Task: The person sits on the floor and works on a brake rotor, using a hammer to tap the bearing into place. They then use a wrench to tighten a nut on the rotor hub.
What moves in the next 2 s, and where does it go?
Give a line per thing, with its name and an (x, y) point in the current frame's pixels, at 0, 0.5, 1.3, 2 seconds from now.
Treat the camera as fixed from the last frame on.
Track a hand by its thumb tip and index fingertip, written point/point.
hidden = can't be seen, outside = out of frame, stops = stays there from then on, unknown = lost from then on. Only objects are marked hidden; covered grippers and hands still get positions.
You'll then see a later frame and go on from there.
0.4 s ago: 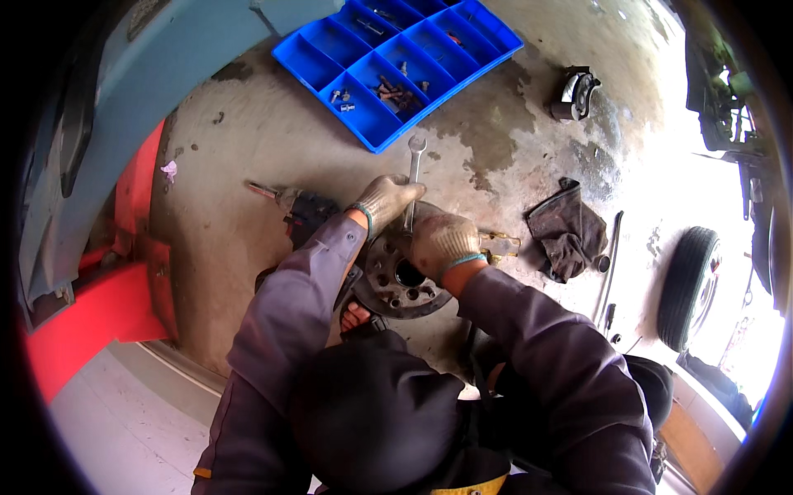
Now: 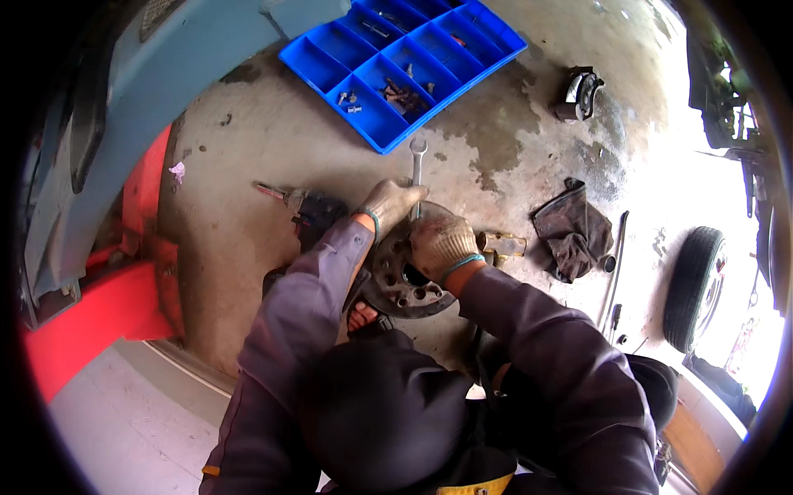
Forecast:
silver combination wrench: (416, 183) (423, 189) (387, 191) hidden
left hand: (426, 191)/(422, 195) (429, 194)/(425, 194) (373, 190)/(370, 190) (589, 281)/(576, 269)
right hand: (404, 245)/(424, 239) (406, 246)/(425, 244) (580, 292)/(585, 282) (683, 304)/(662, 294)

